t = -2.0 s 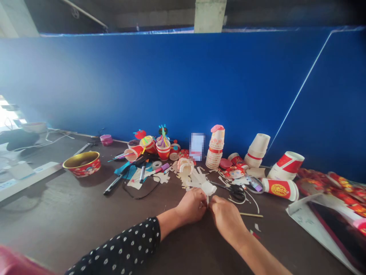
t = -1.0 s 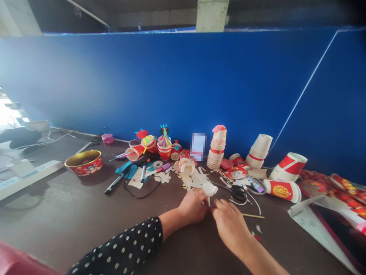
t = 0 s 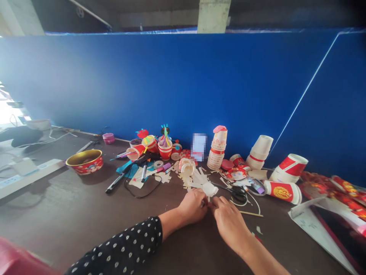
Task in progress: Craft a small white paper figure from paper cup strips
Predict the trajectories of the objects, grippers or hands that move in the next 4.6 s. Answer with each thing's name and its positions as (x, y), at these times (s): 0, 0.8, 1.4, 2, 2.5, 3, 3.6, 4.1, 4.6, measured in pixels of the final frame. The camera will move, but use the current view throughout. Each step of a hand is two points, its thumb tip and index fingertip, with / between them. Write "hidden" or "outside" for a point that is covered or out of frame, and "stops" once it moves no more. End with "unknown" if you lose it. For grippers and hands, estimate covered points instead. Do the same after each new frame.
thin wooden stick: (248, 213) (247, 212) (247, 212) (247, 210) (246, 209) (245, 208) stops
left hand: (205, 206)/(207, 207) (207, 205)/(208, 208) (206, 204)/(208, 209) (201, 201)/(207, 203) (203, 199)/(207, 202) (206, 203)/(208, 205) (205, 201)/(206, 207) stops
right hand: (216, 209)/(209, 209) (224, 214)/(211, 208) (219, 210)/(211, 212) (218, 208)/(211, 208) (217, 207)/(211, 208) (217, 207)/(210, 207) (219, 208)/(210, 207) (216, 206)/(209, 204) (216, 205)/(210, 205)

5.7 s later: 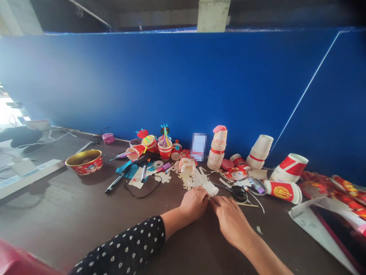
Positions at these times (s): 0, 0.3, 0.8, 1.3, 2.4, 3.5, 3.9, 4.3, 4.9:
right hand: (218, 207)/(209, 204) (218, 207)/(208, 200) (218, 208)/(209, 200) (226, 204)/(216, 204) (225, 201)/(216, 201) stops

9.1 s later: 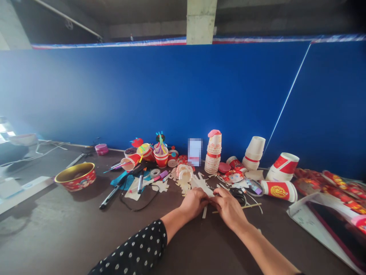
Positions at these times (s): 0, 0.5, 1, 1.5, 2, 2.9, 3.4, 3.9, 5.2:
thin wooden stick: (245, 207) (245, 207) (242, 207) (245, 207) (248, 210) (250, 214) (250, 215) stops
left hand: (207, 202)/(209, 203) (200, 201)/(207, 200) (207, 216)/(208, 209) (209, 212)/(209, 215) (210, 215)/(209, 211) (210, 215)/(209, 215) (208, 213)/(209, 213) (206, 210)/(209, 213) (206, 213)/(207, 216)
right hand: (212, 199)/(207, 201) (218, 199)/(211, 193) (222, 211)/(221, 211) (221, 203)/(220, 209) (217, 209)/(216, 214) (216, 212)/(215, 216) (215, 211)/(213, 217) (214, 210)/(211, 214) (213, 210)/(210, 215)

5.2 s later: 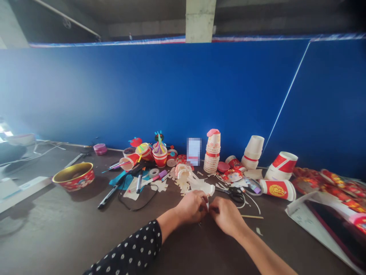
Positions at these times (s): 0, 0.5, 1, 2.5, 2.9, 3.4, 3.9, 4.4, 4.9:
left hand: (205, 212)/(206, 215) (205, 212)/(207, 214) (206, 212)/(206, 215) (205, 210)/(207, 213) (205, 209)/(206, 212) (206, 209)/(206, 210) (205, 207)/(207, 212) (204, 207)/(206, 212) (198, 210)/(206, 208)

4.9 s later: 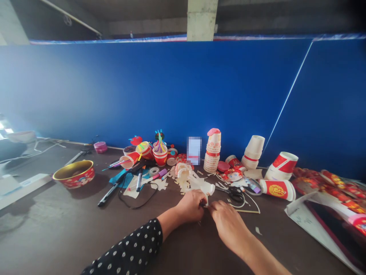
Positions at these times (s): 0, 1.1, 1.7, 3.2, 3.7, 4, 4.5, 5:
thin wooden stick: (245, 212) (244, 209) (243, 208) (243, 207) (243, 207) stops
left hand: (197, 208)/(206, 207) (205, 205)/(205, 208) (205, 204)/(206, 208) (205, 202)/(205, 207) (204, 202)/(204, 206) (203, 200)/(204, 206) (200, 200)/(205, 205) (205, 199)/(205, 205)
right hand: (217, 211)/(208, 211) (215, 208)/(208, 206) (216, 207)/(209, 208) (216, 208)/(208, 205) (217, 207)/(209, 209) (215, 205)/(209, 207) (214, 204)/(208, 204) (215, 204)/(208, 202)

